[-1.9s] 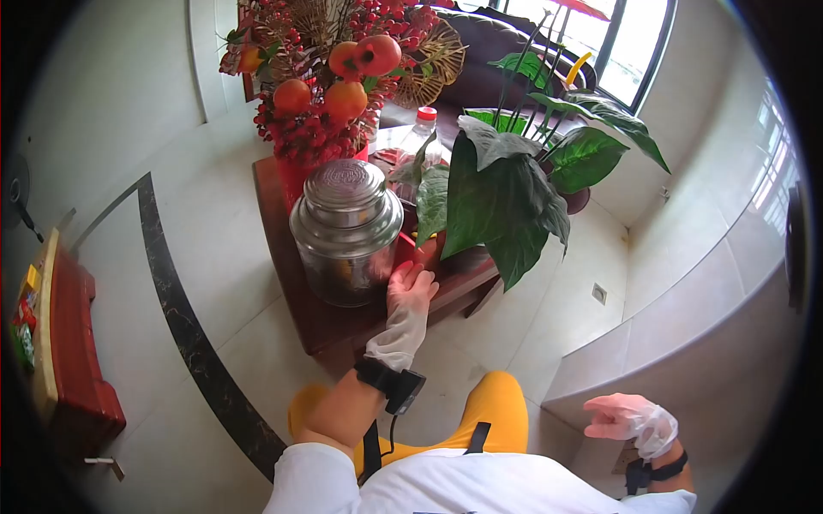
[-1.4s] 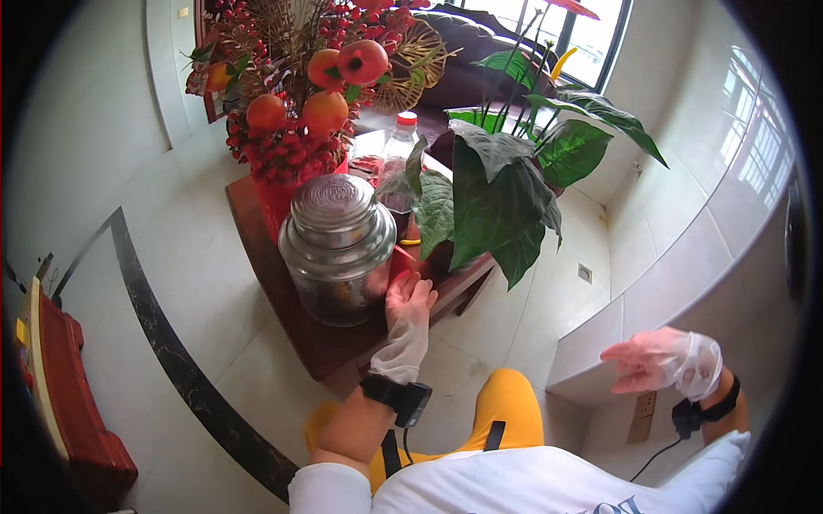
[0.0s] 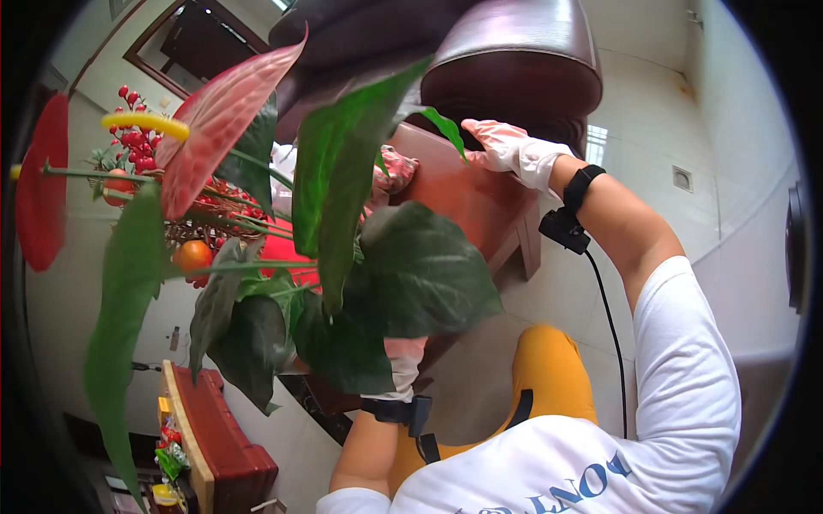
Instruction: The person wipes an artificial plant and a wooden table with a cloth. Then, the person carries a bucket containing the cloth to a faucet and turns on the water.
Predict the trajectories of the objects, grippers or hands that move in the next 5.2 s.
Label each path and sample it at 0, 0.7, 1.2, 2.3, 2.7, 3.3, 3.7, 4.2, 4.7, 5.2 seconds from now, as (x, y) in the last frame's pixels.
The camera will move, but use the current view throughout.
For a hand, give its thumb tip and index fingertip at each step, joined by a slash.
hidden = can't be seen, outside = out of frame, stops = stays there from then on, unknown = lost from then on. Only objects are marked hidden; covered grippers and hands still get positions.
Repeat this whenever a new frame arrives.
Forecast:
potted artificial anthurium plant: (334, 270) (357, 294) (352, 295) (349, 188) (355, 197) stops
pink and white cloth: (393, 171) (403, 136) (433, 214) (453, 192) (478, 175) (478, 206) (458, 254) (483, 230) (476, 221) (478, 213)
red artificial anthurium petal: (363, 294) (363, 294) (363, 294) (363, 294) (363, 294) (363, 294) (363, 294) (389, 297) (444, 282) (449, 288)
left hand: (430, 303)/(415, 280) (443, 341)/(428, 313) (430, 319)/(389, 304) (424, 252)/(391, 249) (432, 358)/(411, 332) (418, 353)/(381, 328) (417, 363)/(403, 350) (399, 348)/(390, 336) (451, 325)/(446, 310) (450, 331)/(440, 316)
right hand: (466, 154)/(468, 124) (376, 178)/(363, 154) (487, 250)/(465, 223) (476, 225)/(465, 173) (470, 218)/(458, 190) (478, 253)/(471, 225) (470, 304)/(454, 280) (502, 276)/(494, 252) (444, 303)/(429, 284) (443, 279)/(431, 273)

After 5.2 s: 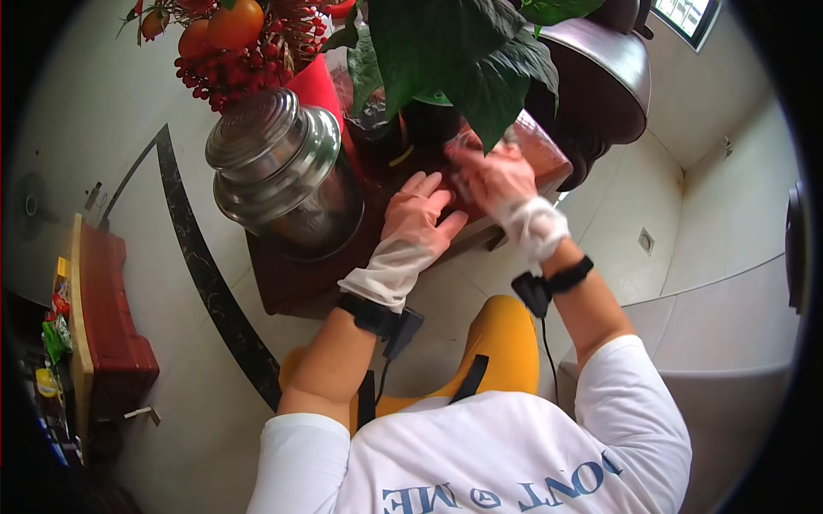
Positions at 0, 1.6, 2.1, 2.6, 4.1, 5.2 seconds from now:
pink and white cloth: (482, 154) (510, 140) (482, 154) (486, 155) (494, 161) (542, 170)
red artificial anthurium petal: (454, 190) (454, 171) (437, 164) (439, 166) (475, 244) (557, 94)
left hand: (460, 219)/(455, 199) (470, 217)/(454, 182) (466, 218)/(448, 196) (459, 218)/(447, 194) (475, 255)/(488, 217) (538, 70)/(545, 72)
right hand: (473, 165)/(464, 155) (492, 145)/(491, 132) (461, 199)/(456, 182) (483, 169)/(479, 154) (493, 160)/(492, 133) (628, 93)/(609, 80)

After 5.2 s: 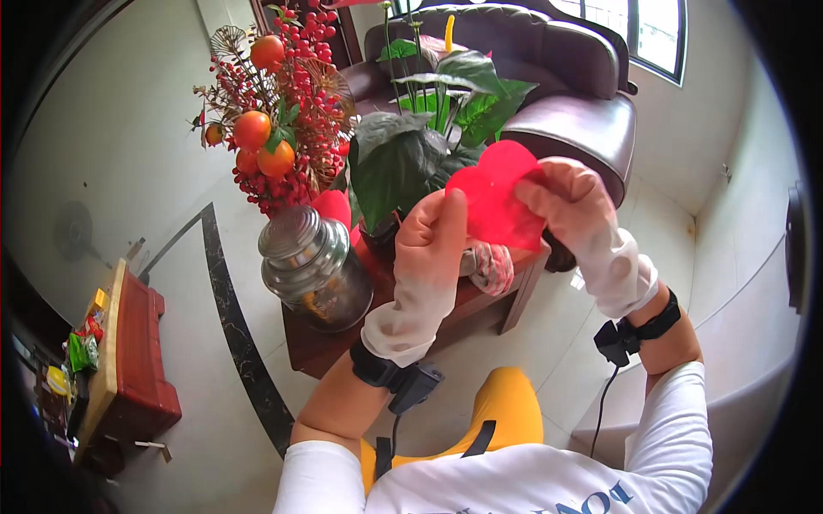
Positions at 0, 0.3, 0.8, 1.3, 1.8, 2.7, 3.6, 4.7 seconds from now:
potted artificial anthurium plant: (424, 141) (424, 141) (424, 141) (407, 140) (411, 142) (411, 139) stops
red artificial anthurium petal: (499, 195) (498, 122) (501, 99) (519, 109) (526, 134) (503, 126) (491, 128) (490, 125)
left hand: (450, 193)/(466, 188) (462, 144)/(473, 143) (467, 130)/(449, 103) (477, 142)/(472, 115) (482, 136)/(461, 111) (484, 131)/(476, 126) (481, 116)/(473, 109) (473, 123)/(464, 111)
right hand: (520, 188)/(512, 180) (515, 101)/(501, 84) (511, 80)/(500, 75) (513, 93)/(505, 94) (533, 118)/(519, 115) (502, 102)/(500, 107) (495, 107)/(498, 114) (490, 104)/(496, 106)

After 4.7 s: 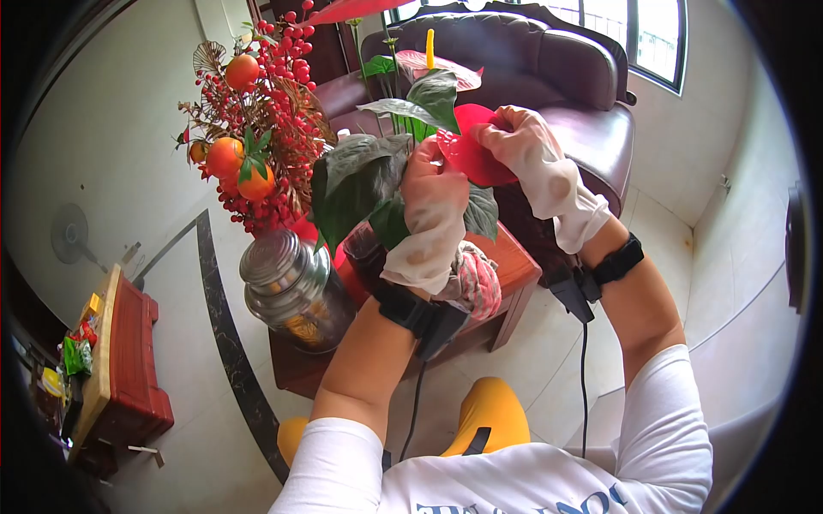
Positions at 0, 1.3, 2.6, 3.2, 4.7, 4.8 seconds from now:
potted artificial anthurium plant: (386, 161) (377, 174) (377, 172) (369, 182) (385, 168) (385, 168)
red artificial anthurium petal: (476, 146) (477, 132) (447, 150) (445, 146) (457, 131) (457, 131)
left hand: (458, 144)/(449, 131) (456, 145)/(454, 141) (450, 142)/(439, 127) (454, 179)/(428, 143) (469, 298)/(471, 267) (482, 274)/(480, 239)
right hand: (475, 125)/(482, 126) (487, 148)/(470, 140) (476, 175)/(447, 134) (470, 182)/(459, 135) (475, 314)/(462, 280) (507, 298)/(490, 261)

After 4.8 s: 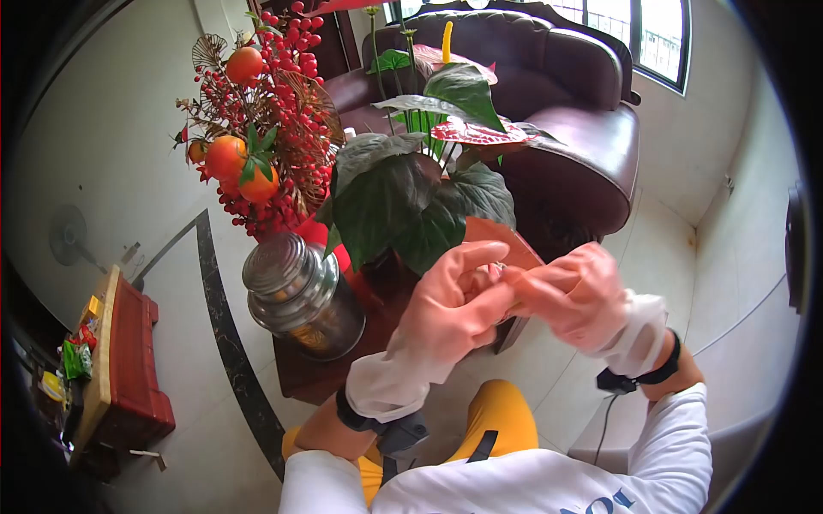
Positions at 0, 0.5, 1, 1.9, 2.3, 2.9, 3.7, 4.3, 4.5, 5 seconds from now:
potted artificial anthurium plant: (422, 173) (422, 173) (422, 173) (382, 169) (372, 174) (369, 172) (373, 169) (377, 169) (380, 169) (381, 175)
red artificial anthurium petal: (480, 132) (480, 132) (471, 120) (481, 145) (478, 148) (487, 155) (484, 155) (486, 155) (486, 159) (486, 151)
yellow artificial flower spike: hidden (502, 112) (492, 117) (476, 125) (470, 126) hidden hidden hidden hidden (462, 125)
left hand: (506, 284)/(501, 247) (494, 186)/(454, 156) (456, 147)/(452, 132) (471, 148)/(454, 130) (473, 143)/(463, 128) (477, 145)/(477, 133) (474, 145)/(472, 138) (477, 148)/(474, 142) (480, 149)/(479, 144) (469, 149)/(462, 135)
right hand: (528, 308)/(514, 271) (517, 100)/(502, 91) (497, 108)/(484, 103) (492, 119)/(475, 115) (481, 120)/(468, 115) (478, 124)/(483, 125) (463, 125)/(452, 116) (463, 117)/(447, 105) (476, 127)/(464, 123) (472, 132)/(459, 116)

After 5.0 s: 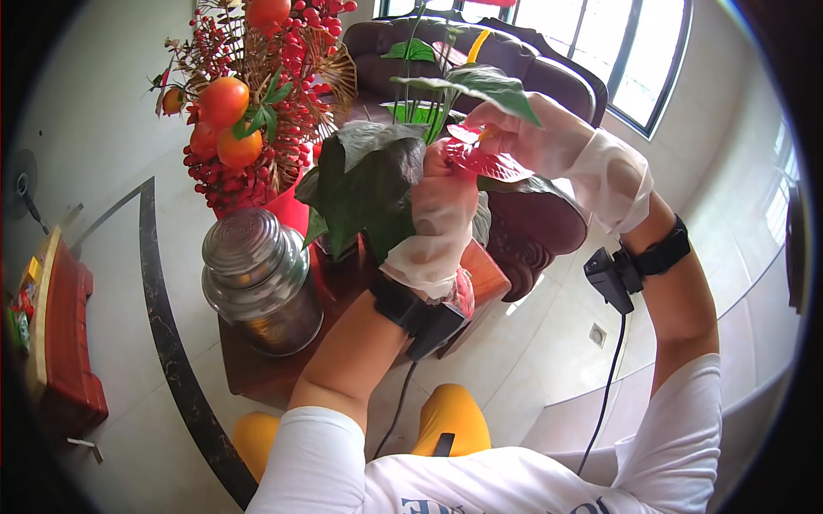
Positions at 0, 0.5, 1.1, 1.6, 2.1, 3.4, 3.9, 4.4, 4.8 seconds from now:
potted artificial anthurium plant: (386, 161) (386, 161) (405, 178) (399, 170) (431, 168) (395, 155) stops
red artificial anthurium petal: (487, 158) (478, 155) (506, 188) (489, 162) (486, 135) (478, 131) (471, 132) (476, 144) (469, 143)
yellow artificial flower spike: (475, 128) (489, 144) (507, 164) (498, 136) (494, 132) (487, 106) hidden hidden hidden
left hand: (469, 153)/(466, 138) (462, 153)/(451, 139) (481, 199)/(464, 169) (470, 201)/(453, 179) (477, 280)/(449, 217) (464, 172)/(439, 147) (467, 140)/(464, 128) (448, 138)/(464, 139) (456, 146)/(469, 137)
right hand: (481, 137)/(469, 120) (516, 118)/(489, 95) (590, 139)/(576, 109) (514, 148)/(514, 126) (515, 126)/(518, 104) (487, 98)/(483, 103) (493, 125)/(471, 120) (499, 123)/(493, 126) (511, 135)/(496, 133)

